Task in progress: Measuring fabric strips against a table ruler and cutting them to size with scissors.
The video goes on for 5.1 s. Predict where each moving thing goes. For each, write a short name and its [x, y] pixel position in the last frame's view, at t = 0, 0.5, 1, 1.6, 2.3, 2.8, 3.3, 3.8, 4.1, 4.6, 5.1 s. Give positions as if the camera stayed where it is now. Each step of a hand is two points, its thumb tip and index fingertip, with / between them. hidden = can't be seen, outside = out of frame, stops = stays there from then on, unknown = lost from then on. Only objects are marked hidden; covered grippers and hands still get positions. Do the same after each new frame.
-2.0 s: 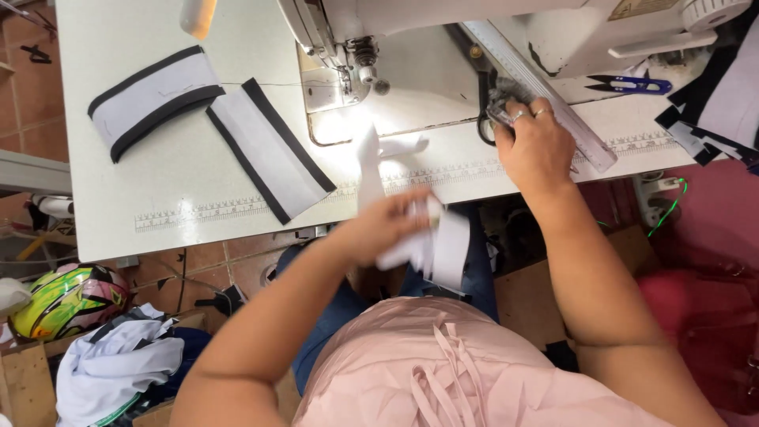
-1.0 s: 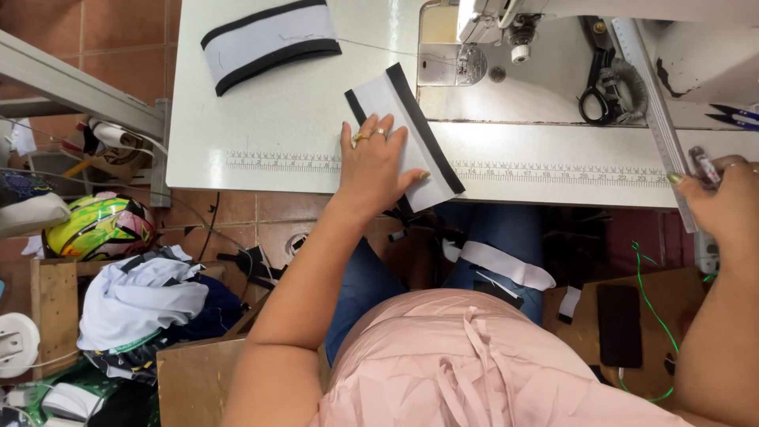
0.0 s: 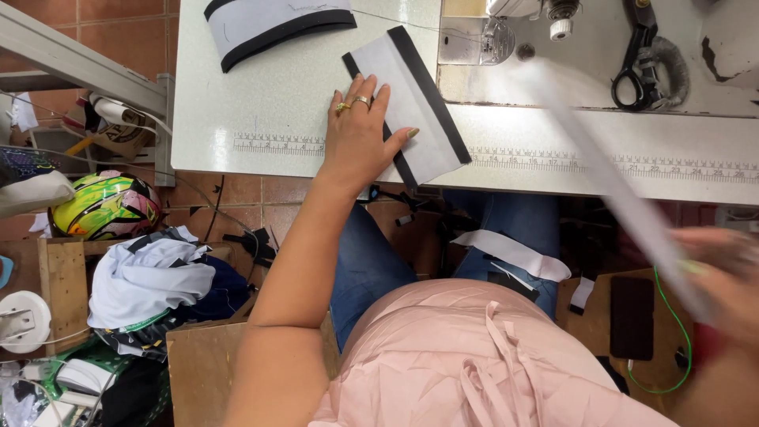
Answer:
flat silver ruler: [617, 190] [417, 145] stops
clear plastic pen: [738, 254] [472, 198] [473, 123] [475, 123] [503, 122] [441, 53] [429, 46] [492, 158] [500, 162] [431, 56] [482, 137]
right hand: [644, 258]/[638, 229] [460, 209]/[450, 191] [462, 139]/[459, 133] [462, 139]/[460, 137] [492, 103]/[473, 85] [416, 51]/[414, 47] [407, 44]/[403, 40] [467, 151]/[462, 148] [472, 161]/[466, 153] [424, 61]/[427, 69] [457, 131]/[453, 133]

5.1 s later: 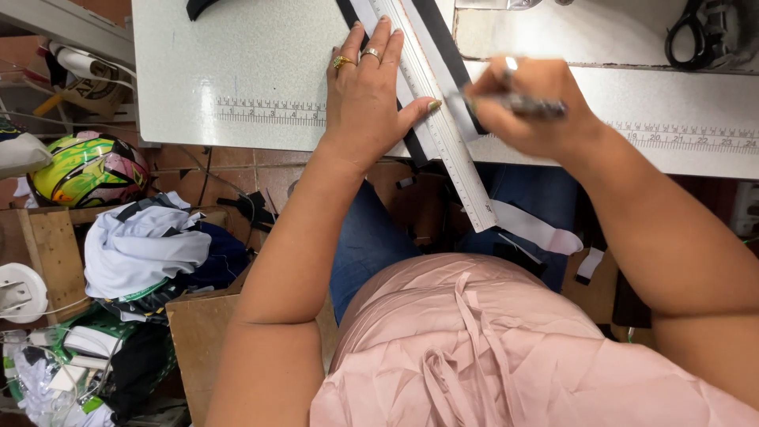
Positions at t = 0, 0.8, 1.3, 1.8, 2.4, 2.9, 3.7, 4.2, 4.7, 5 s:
white fabric strip with black edges: [410, 65] [416, 61] [435, 108] [675, 269] outside outside hidden hidden hidden hidden
white fabric strip with black edges: [204, 6] [204, 6] [204, 6] [204, 6] [204, 6] [204, 6] outside outside [338, 31] [407, 89]
flat silver ruler: [431, 107] [704, 146] outside outside outside stops
clear plastic pen: [512, 103] [715, 131] outside outside outside outside outside outside outside outside
left hand: [435, 101]/[397, 31] [390, 49]/outside [419, 97]/[410, 61] [565, 200]/[583, 143] [362, 90]/[355, 62] [299, 109]/[280, 86] outside outside unknown
right hand: [482, 96]/[476, 97] outside/[741, 208] outside [716, 296]/[724, 274] outside outside outside outside outside outside

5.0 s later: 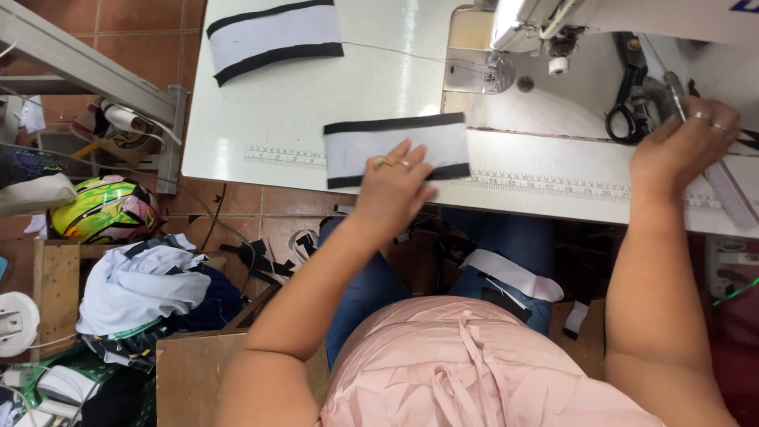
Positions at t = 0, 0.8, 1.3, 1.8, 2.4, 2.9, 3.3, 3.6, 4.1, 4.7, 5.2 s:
white fabric strip with black edges: [397, 149] [431, 160] [438, 160] [455, 178] [459, 174] [460, 175] [460, 176] [461, 174] [462, 172] [462, 173] [474, 172]
clear plastic pen: [680, 104] [680, 132] stops
left hand: [429, 184]/[425, 167] [457, 251]/[461, 237] [437, 207]/[441, 189] [432, 202]/[440, 196] [414, 168]/[402, 170] [415, 164]/[402, 166] [416, 164]/[402, 166] [434, 176]/[448, 170] [441, 211]/[445, 175] [429, 221]/[421, 171] [435, 176]/[443, 145]
right hand: [681, 132]/[683, 105] [493, 174]/[480, 163] [487, 214]/[508, 171] [482, 212]/[478, 200] [509, 189]/[506, 183] [510, 184]/[509, 181] [511, 186]/[511, 183] [510, 187]/[511, 183] [446, 220]/[447, 180] [496, 222]/[499, 186] [501, 186]/[504, 143]

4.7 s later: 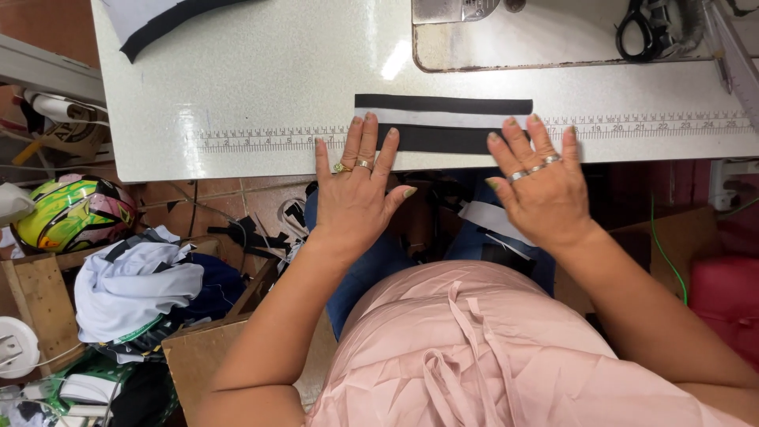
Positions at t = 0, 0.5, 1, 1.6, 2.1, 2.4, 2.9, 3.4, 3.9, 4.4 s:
white fabric strip with black edges: [444, 123] [458, 123] [439, 136] stops
left hand: [412, 188]/[395, 132] [413, 132]/[418, 93] [406, 133]/[403, 143] [389, 162]/[386, 149] [384, 137]/[379, 133] [385, 135]/[380, 133] [386, 135]/[381, 130] [386, 131]/[381, 123] [424, 184]/[403, 131] [417, 184]/[414, 136]
right hand: [488, 179]/[488, 136] [491, 135]/[490, 83] [476, 136]/[479, 139] [487, 151]/[483, 150] [492, 127]/[490, 124] [494, 124]/[490, 122] [431, 175]/[417, 139] [426, 181]/[412, 143] [429, 180]/[416, 139] [464, 185]/[470, 137]

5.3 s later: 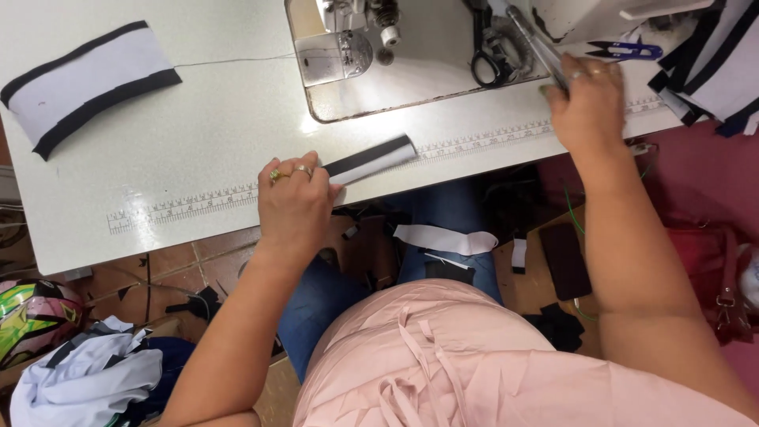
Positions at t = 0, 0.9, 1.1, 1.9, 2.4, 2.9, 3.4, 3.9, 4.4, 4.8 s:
white fabric strip with black edges: [350, 167] [264, 160] [272, 161] [253, 161] [258, 160] stops
flat silver ruler: [555, 59] hidden hidden [276, 199] [280, 193] [277, 187] [279, 187] [280, 185] [273, 189] [272, 188]
clear plastic pen: [540, 50] hidden hidden [291, 196] [289, 136] [287, 139] [289, 136] [278, 114] [253, 95] [241, 105]
left hand: [330, 185]/[316, 187] [277, 190]/[265, 159] [298, 193]/[267, 159] [286, 187]/[241, 155] [298, 193]/[237, 152] [293, 189]/[235, 146] stops

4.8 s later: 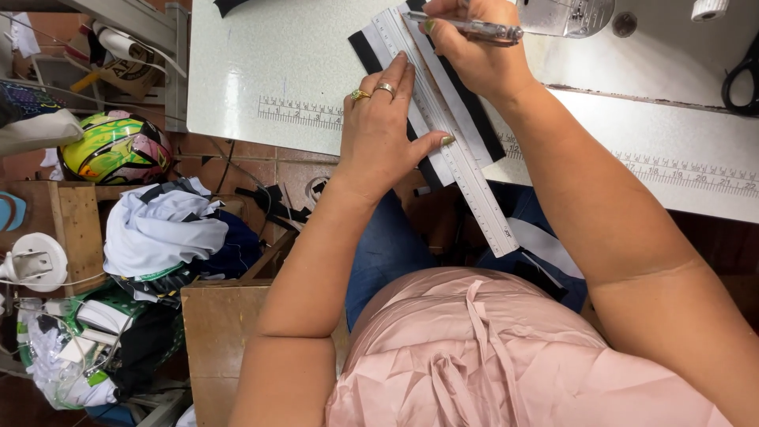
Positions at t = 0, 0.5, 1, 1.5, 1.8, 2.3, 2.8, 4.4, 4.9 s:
white fabric strip with black edges: [427, 97] [426, 97] [425, 91] [426, 89] [426, 88] [458, 116] [482, 125] outside hidden
white fabric strip with black edges: [231, 5] [231, 5] [231, 5] [231, 5] [231, 5] [231, 5] [231, 5] [587, 112] [598, 101]
flat silver ruler: [446, 133] [447, 136] [444, 130] [445, 125] [445, 119] [712, 177] hidden outside outside
clear plastic pen: [465, 25] [491, 69] [539, 167] [465, 39] [579, 152] outside hidden hidden hidden
left hand: [446, 137]/[409, 65] [445, 135]/[410, 65] [449, 134]/[410, 63] [449, 132]/[408, 62] [449, 129]/[408, 60] [455, 130]/[432, 83] [479, 124]/[436, 64] [488, 122]/[501, 83] [497, 123]/[504, 88]
right hand: [432, 22]/[427, 12] [453, 63]/[450, 56] [497, 156]/[493, 144] [447, 37]/[459, 44] [547, 169]/[541, 179] outside/[749, 233] unknown

